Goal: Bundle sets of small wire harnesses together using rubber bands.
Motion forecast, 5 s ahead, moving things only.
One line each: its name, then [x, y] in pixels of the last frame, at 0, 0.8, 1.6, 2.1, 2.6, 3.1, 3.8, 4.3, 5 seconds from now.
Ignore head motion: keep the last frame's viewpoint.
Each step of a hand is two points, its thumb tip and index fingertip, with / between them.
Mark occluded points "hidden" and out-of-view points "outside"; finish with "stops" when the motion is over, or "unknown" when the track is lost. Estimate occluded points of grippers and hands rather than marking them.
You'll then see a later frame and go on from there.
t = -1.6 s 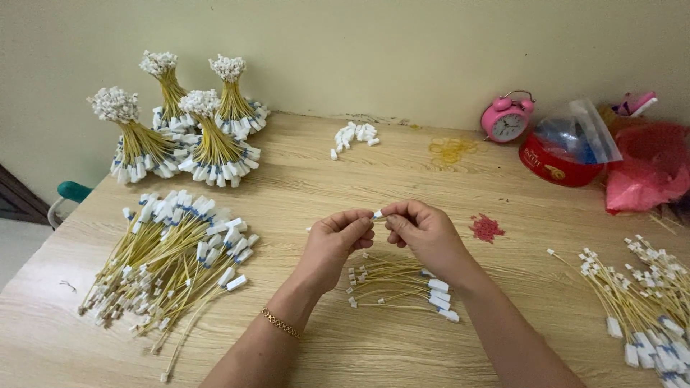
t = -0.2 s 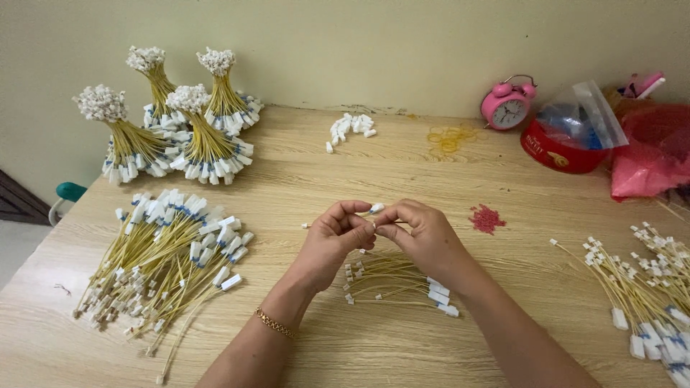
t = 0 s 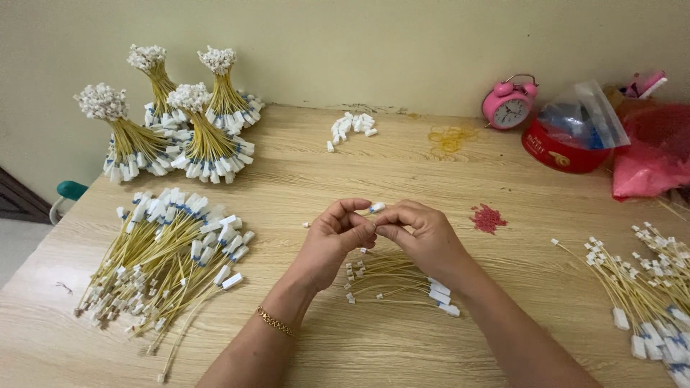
left hand: [370, 224]/[368, 205] [373, 237]/[378, 221] [310, 221]/[308, 220] [352, 201]/[353, 199] [363, 207]/[361, 211] [365, 208]/[364, 204] [372, 211]/[370, 197] [375, 212]/[374, 199] [349, 254]/[346, 243]
right hand: [380, 230]/[375, 225] [389, 231]/[383, 228] [471, 222]/[474, 222] [423, 209]/[414, 208] [380, 219]/[375, 216] [378, 217]/[378, 211] [380, 220]/[378, 215] [385, 219]/[378, 215] [400, 289]/[405, 276]

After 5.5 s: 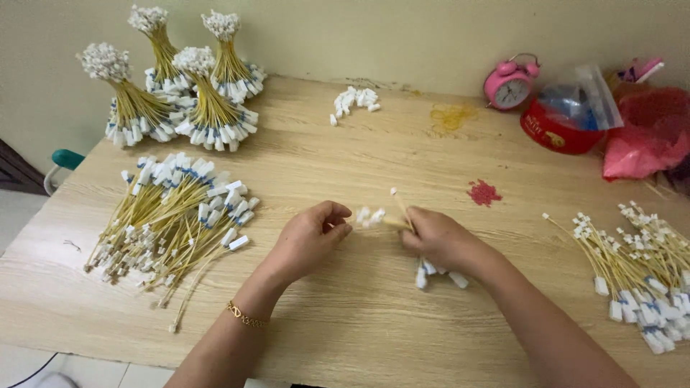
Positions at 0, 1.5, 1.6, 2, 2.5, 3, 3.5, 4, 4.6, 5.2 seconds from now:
bundle of yellow wire harnesses: [412, 237] [362, 222] [362, 224] [351, 233] [270, 257] [101, 246] [238, 220] [351, 222] [337, 205] [246, 270]
large pile of yellow wire harnesses: [172, 224] [172, 224] [172, 224] [172, 224] [172, 224] [187, 231] [300, 211] [349, 186] stops
left hand: [348, 227]/[346, 214] [381, 205]/[385, 203] [384, 209]/[389, 210] [375, 199]/[381, 214] [305, 204]/[325, 220] [168, 201]/[143, 222] [276, 202]/[273, 201] [377, 187]/[383, 214] [344, 154]/[365, 161] [234, 222]/[264, 222]
right hand: [403, 240]/[408, 242] [383, 168]/[395, 123] [382, 165]/[379, 122] [363, 164]/[340, 161] [292, 143]/[282, 126] [207, 286]/[182, 243] [302, 258]/[292, 235] [412, 143]/[373, 112] [323, 218]/[326, 182] [355, 240]/[346, 210]

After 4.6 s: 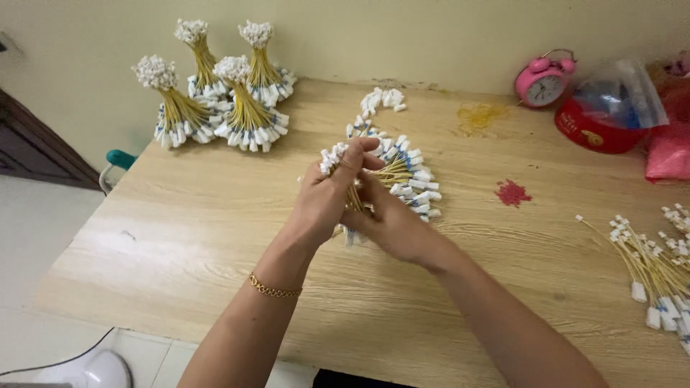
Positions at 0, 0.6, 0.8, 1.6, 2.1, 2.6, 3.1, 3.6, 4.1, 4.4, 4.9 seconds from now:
bundle of yellow wire harnesses: [347, 194] [274, 255] [287, 262] [290, 268] [314, 266] [333, 264] [341, 233] [410, 207] [415, 227] [416, 210] [395, 212]
handful of yellow wire harnesses: hidden hidden hidden [388, 148] [460, 115] [474, 195] [464, 190] [452, 196] [438, 209] [424, 199] hidden
left hand: [356, 147]/[379, 154] [257, 211]/[284, 212] [275, 220]/[299, 222] [280, 225]/[303, 227] [304, 221]/[328, 227] [327, 219]/[349, 229] [359, 191]/[377, 202] [435, 170]/[443, 178] [446, 203]/[451, 187] [423, 185]/[435, 171] [402, 175]/[415, 186]
right hand: [337, 209]/[343, 175] [372, 233]/[363, 204] [362, 225]/[372, 210] [377, 157]/[375, 150] [462, 79]/[449, 99] [469, 164]/[465, 165] [458, 155]/[452, 168] [447, 155]/[427, 164] [438, 167]/[418, 146] [424, 172]/[421, 137] [400, 129]/[373, 132]

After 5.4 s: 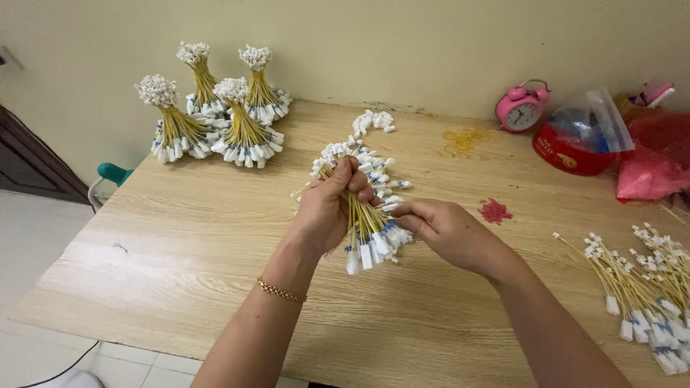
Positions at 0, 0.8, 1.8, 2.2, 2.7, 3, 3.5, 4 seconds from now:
bundle of yellow wire harnesses: [357, 211] [361, 220] [279, 255] stops
left hand: [341, 157]/[356, 170] [345, 179]/[364, 182] [259, 211]/[276, 215] stops
right hand: [400, 220]/[392, 216] [406, 210]/[408, 212] [371, 233]/[367, 209] [383, 248]/[373, 241] [372, 179]/[376, 178] [364, 174]/[371, 178] [341, 166]/[349, 171] [371, 208]/[364, 197]

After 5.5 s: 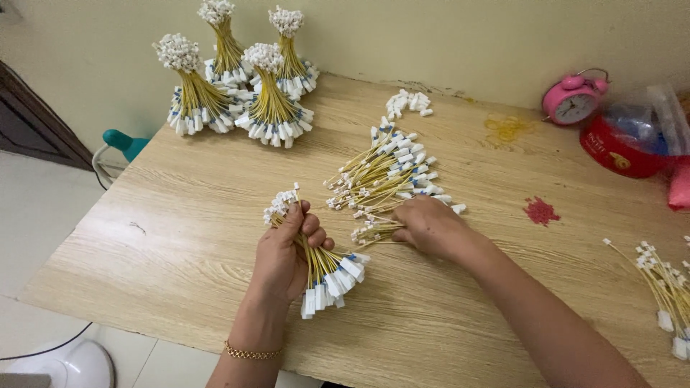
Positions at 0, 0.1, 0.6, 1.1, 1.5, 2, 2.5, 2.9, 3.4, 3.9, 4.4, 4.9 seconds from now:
bundle of yellow wire harnesses: [309, 252] [310, 252] [310, 251] [311, 253] [310, 255] [313, 255] [367, 255] [401, 232] [446, 252] [443, 254] [435, 259] [409, 257]
handful of yellow wire harnesses: [397, 227] [397, 227] [399, 222] [399, 228] [414, 199] [506, 188] [504, 221] [487, 228] [468, 240] [455, 247] hidden hidden
left hand: [292, 204]/[307, 209] [291, 204]/[307, 209] [288, 204]/[307, 208] [292, 204]/[307, 210] [290, 207]/[306, 211] [297, 203]/[313, 209] [360, 197]/[375, 208] [418, 189]/[419, 214] [464, 230]/[470, 201] [449, 235]/[463, 212] [448, 238]/[450, 246] [410, 210]/[418, 218]
right hand: [394, 237]/[398, 224] [398, 233]/[403, 231] [395, 232]/[404, 215] [388, 246]/[394, 232] [417, 203]/[418, 206] [494, 175]/[483, 180] [500, 195]/[488, 198] [483, 201]/[472, 205] [472, 205]/[440, 195] [452, 236]/[457, 183] [492, 200]/[451, 183] [396, 284]/[398, 220]

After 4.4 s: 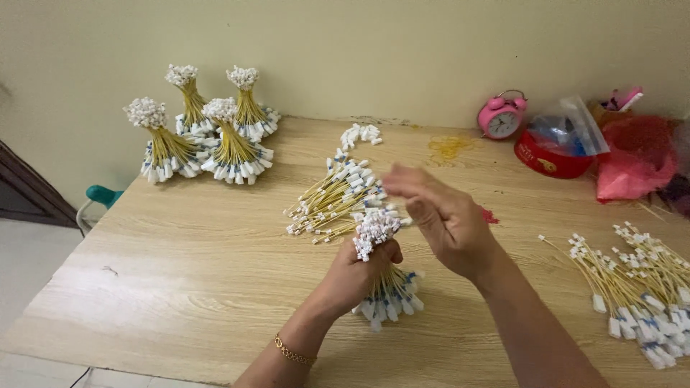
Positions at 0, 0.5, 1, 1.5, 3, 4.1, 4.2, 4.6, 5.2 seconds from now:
bundle of yellow wire harnesses: [383, 269] [356, 269] [315, 313] [285, 307] [350, 291] [269, 304] [271, 305] [280, 307] [308, 300]
handful of yellow wire harnesses: hidden hidden hidden [360, 229] [376, 271] hidden hidden hidden hidden
handful of yellow wire harnesses: hidden hidden hidden hidden hidden [338, 215] [337, 214] [384, 164] [423, 216]
left hand: [392, 249]/[395, 256] [351, 226]/[359, 233] [309, 269]/[321, 270] [254, 258]/[275, 258] [363, 269]/[369, 256] [253, 266]/[263, 256] [255, 267]/[264, 257] [268, 267]/[273, 259] [297, 258]/[302, 250]
right hand: [401, 209]/[376, 199] [344, 295]/[347, 237] [308, 332]/[298, 323] [353, 233]/[354, 229] [370, 249]/[348, 240] [343, 220]/[342, 210] [344, 219]/[341, 208] [377, 159]/[378, 166] [417, 204]/[412, 197]

